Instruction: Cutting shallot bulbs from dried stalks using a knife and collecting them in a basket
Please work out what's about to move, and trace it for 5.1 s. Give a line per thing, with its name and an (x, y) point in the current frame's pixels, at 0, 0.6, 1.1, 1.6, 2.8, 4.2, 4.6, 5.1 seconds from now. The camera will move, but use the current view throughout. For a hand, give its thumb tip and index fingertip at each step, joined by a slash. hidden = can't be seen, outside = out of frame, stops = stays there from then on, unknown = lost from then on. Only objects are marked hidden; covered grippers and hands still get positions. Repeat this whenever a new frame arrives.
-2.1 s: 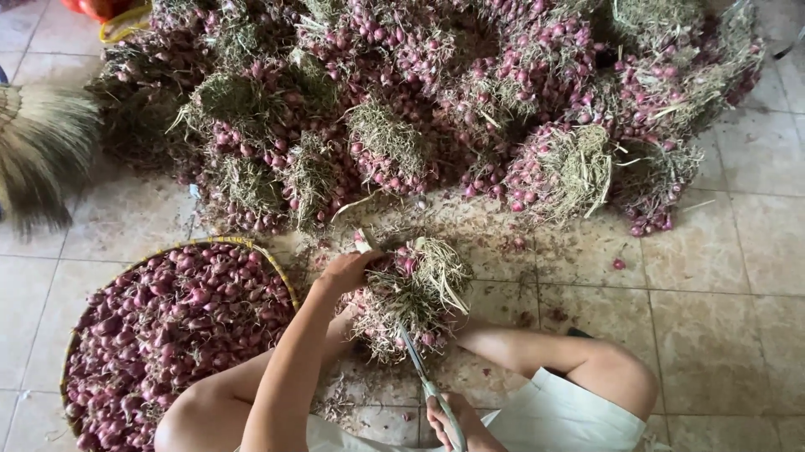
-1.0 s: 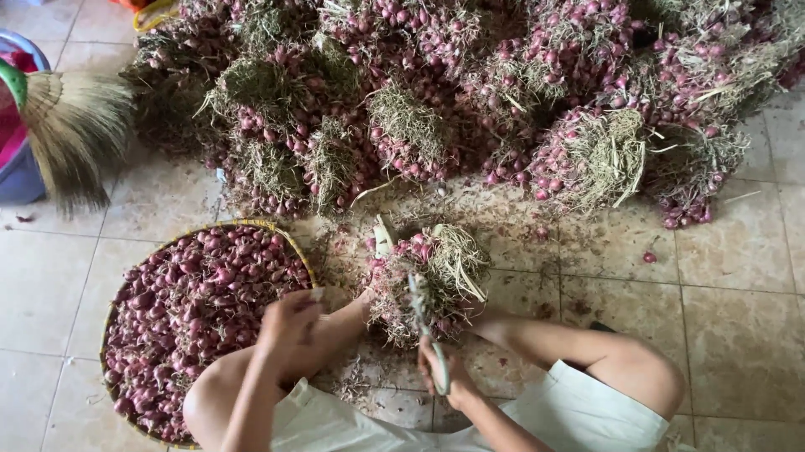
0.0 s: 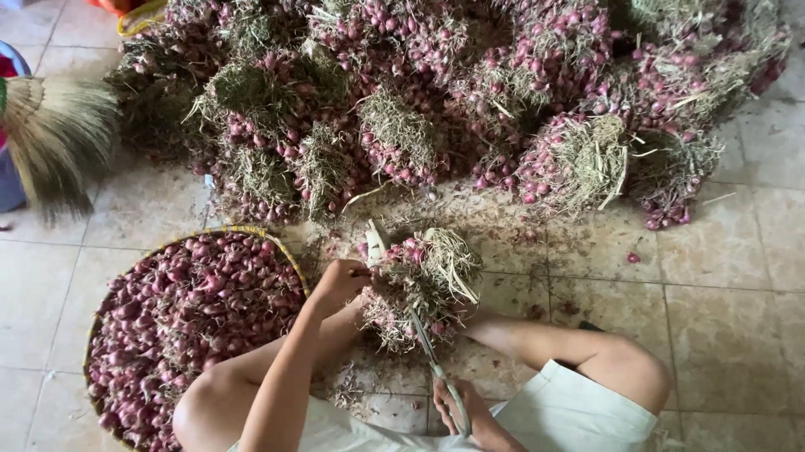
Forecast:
scissors with pale green handles: (439, 372) (416, 356) (461, 386) (449, 380) (462, 345) (486, 273) (499, 273) (535, 312)
left hand: (364, 282)/(370, 279) (371, 328)/(370, 330) (427, 258)/(423, 260) (401, 277)/(395, 279) (201, 331)/(187, 330) (339, 301)/(335, 294) (371, 283)/(359, 271) (380, 293)/(377, 278)
right hand: (434, 380)/(438, 408) (414, 366)/(413, 388) (463, 397)/(454, 417) (449, 390)/(438, 417) (466, 351)/(450, 376) (456, 260)/(480, 267) (469, 262)/(483, 274) (509, 314)/(508, 329)

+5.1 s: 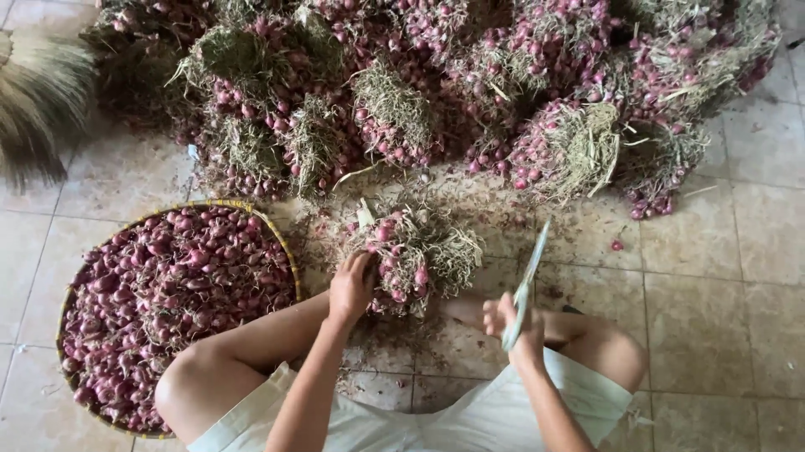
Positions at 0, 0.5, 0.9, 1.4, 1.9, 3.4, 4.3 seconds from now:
scissors with pale green handles: (526, 289) (438, 357) (423, 365) (399, 335) (393, 324) (431, 336) (433, 306)
left hand: (372, 268)/(369, 253) (362, 275)/(362, 257) (371, 262)/(360, 260) (355, 263)/(359, 257) (350, 270)/(350, 258) (293, 192)/(291, 179) (401, 312)/(406, 292)
right hand: (501, 291)/(498, 305) (426, 381)/(434, 386) (418, 381)/(416, 397) (396, 343)/(386, 366) (388, 327)/(381, 351) (427, 346)/(429, 373) (400, 333)/(415, 326)

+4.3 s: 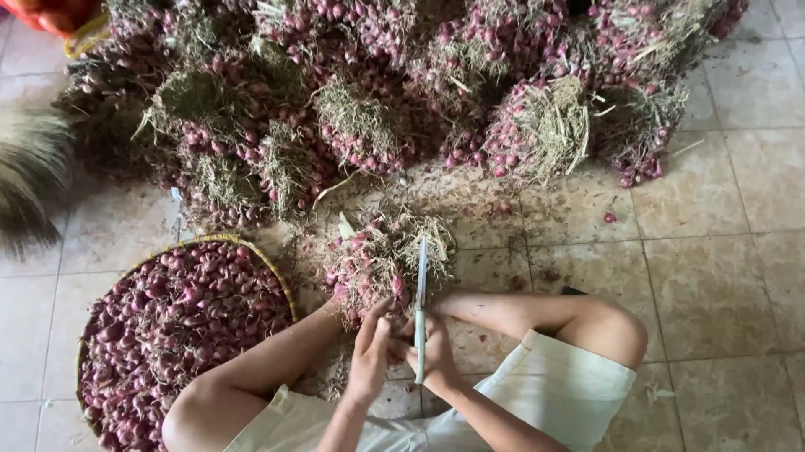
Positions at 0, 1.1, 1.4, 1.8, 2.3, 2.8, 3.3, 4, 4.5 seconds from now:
scissors with pale green handles: (420, 311) (438, 330) (410, 303) (414, 305) (393, 298) (397, 297) (412, 293) (459, 268) (404, 368)
small cluster of shallot bulbs: hidden hidden hidden hidden hidden (339, 249) (351, 310) (335, 336) (339, 331)
left hand: (385, 323)/(392, 301) (374, 255)/(375, 251) (374, 251)/(372, 246) (369, 252)/(367, 250) (369, 246)/(365, 249) (342, 254)/(347, 253) (360, 319)/(356, 305) (346, 337)/(334, 327) (338, 328)/(334, 309)
right hand: (392, 343)/(404, 334) (425, 355)/(432, 369) (414, 309)/(405, 349) (420, 305)/(408, 338) (395, 289)/(382, 329) (395, 297)/(390, 330) (375, 333)/(391, 320) (427, 296)/(433, 295) (411, 395)/(411, 394)

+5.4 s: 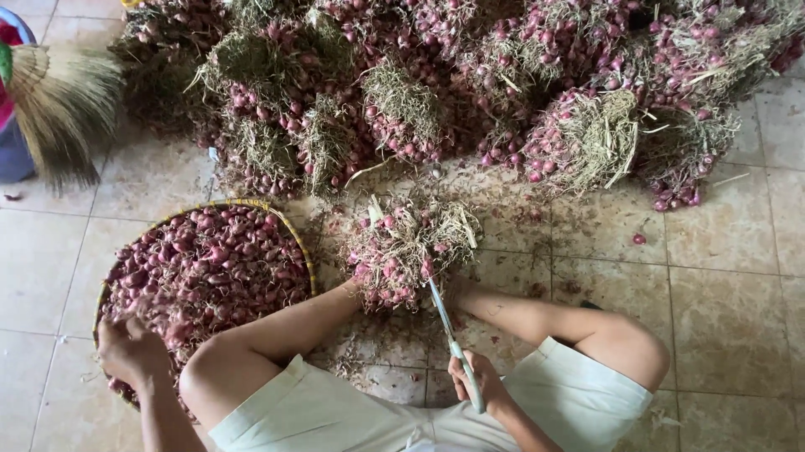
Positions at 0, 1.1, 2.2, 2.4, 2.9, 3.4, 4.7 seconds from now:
scissors with pale green handles: (454, 345) (438, 350) (431, 353) (433, 353) (434, 353) (415, 355) (392, 292)
small cluster of shallot bulbs: hidden hidden hidden hidden (350, 263) (339, 272) (328, 317)
left hand: (135, 310)/(139, 320) (369, 276)/(361, 266) (376, 269)/(366, 262) (375, 270)/(370, 265) (358, 269)/(351, 259) (337, 276)/(329, 258) (318, 311)/(325, 305)
right hand: (451, 357)/(454, 375) (434, 366)/(441, 382) (428, 368)/(439, 384) (430, 367)/(436, 384) (430, 366)/(436, 383) (412, 367)/(415, 383) (371, 325)/(378, 324)

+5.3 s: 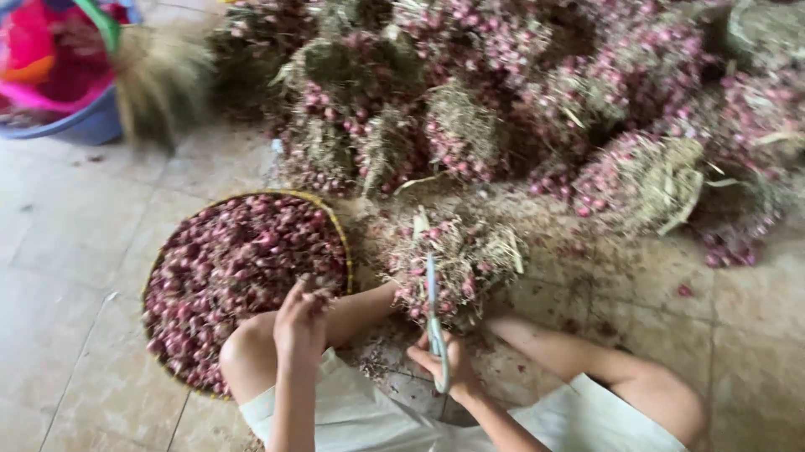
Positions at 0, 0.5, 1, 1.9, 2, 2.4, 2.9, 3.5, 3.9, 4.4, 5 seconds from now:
scissors with pale green handles: (433, 323) (461, 302) (466, 308) (485, 318) (477, 350) (444, 365) (484, 364) (484, 366) (469, 364) (445, 343) (468, 325)
small cluster of shallot bulbs: (317, 294) (408, 322) (418, 332) (405, 315) (400, 311) (409, 318) hidden hidden hidden hidden hidden
left hand: (311, 296)/(308, 277) (411, 325)/(416, 302) (404, 321)/(413, 316) (408, 316)/(405, 296) (403, 311)/(401, 292) (411, 321)/(405, 298) (319, 287)/(311, 276) (440, 274)/(439, 273) (426, 262)/(422, 269) (420, 260)/(414, 266) (394, 292)/(397, 285)
right hand: (410, 351)/(420, 351) (416, 328)/(434, 320) (429, 326)/(444, 322) (464, 345)/(468, 344) (470, 371)/(463, 368) (438, 386)/(440, 384) (475, 379)/(474, 391) (480, 378)/(475, 393) (465, 374)/(462, 396) (442, 344)/(429, 371) (466, 338)/(459, 362)

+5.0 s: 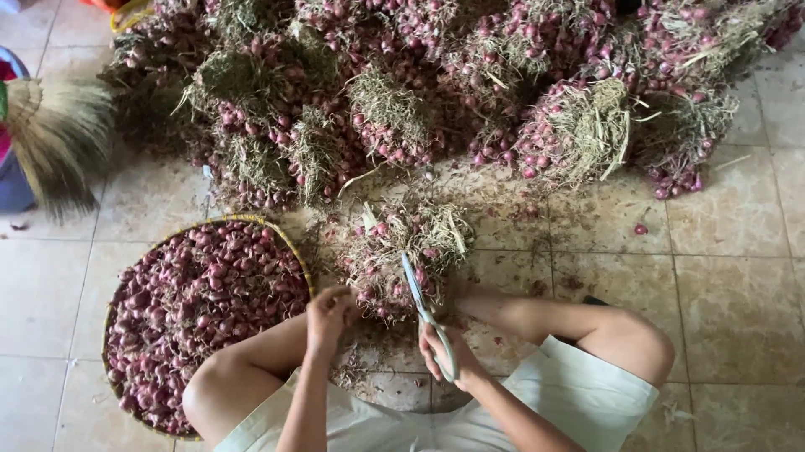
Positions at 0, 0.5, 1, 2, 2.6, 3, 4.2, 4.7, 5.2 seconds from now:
scissors with pale green handles: (425, 314) (425, 356) (404, 334) (431, 346) (429, 366) (414, 371) (452, 341) (453, 342) (459, 347)
left hand: (348, 296)/(351, 289) (375, 298)/(365, 292) (372, 304)/(362, 301) (367, 328)/(371, 321) (333, 314)/(334, 333) (359, 318)/(364, 327) (165, 309)/(177, 320) (158, 337)/(153, 345) (409, 307)/(388, 288)
right hand: (424, 328)/(422, 353) (422, 366)/(429, 383) (392, 337)/(412, 356) (433, 357)/(432, 368) (426, 378)/(433, 395) (408, 383)/(418, 396) (451, 351)/(454, 376) (450, 353)/(454, 378) (455, 361)/(461, 386)

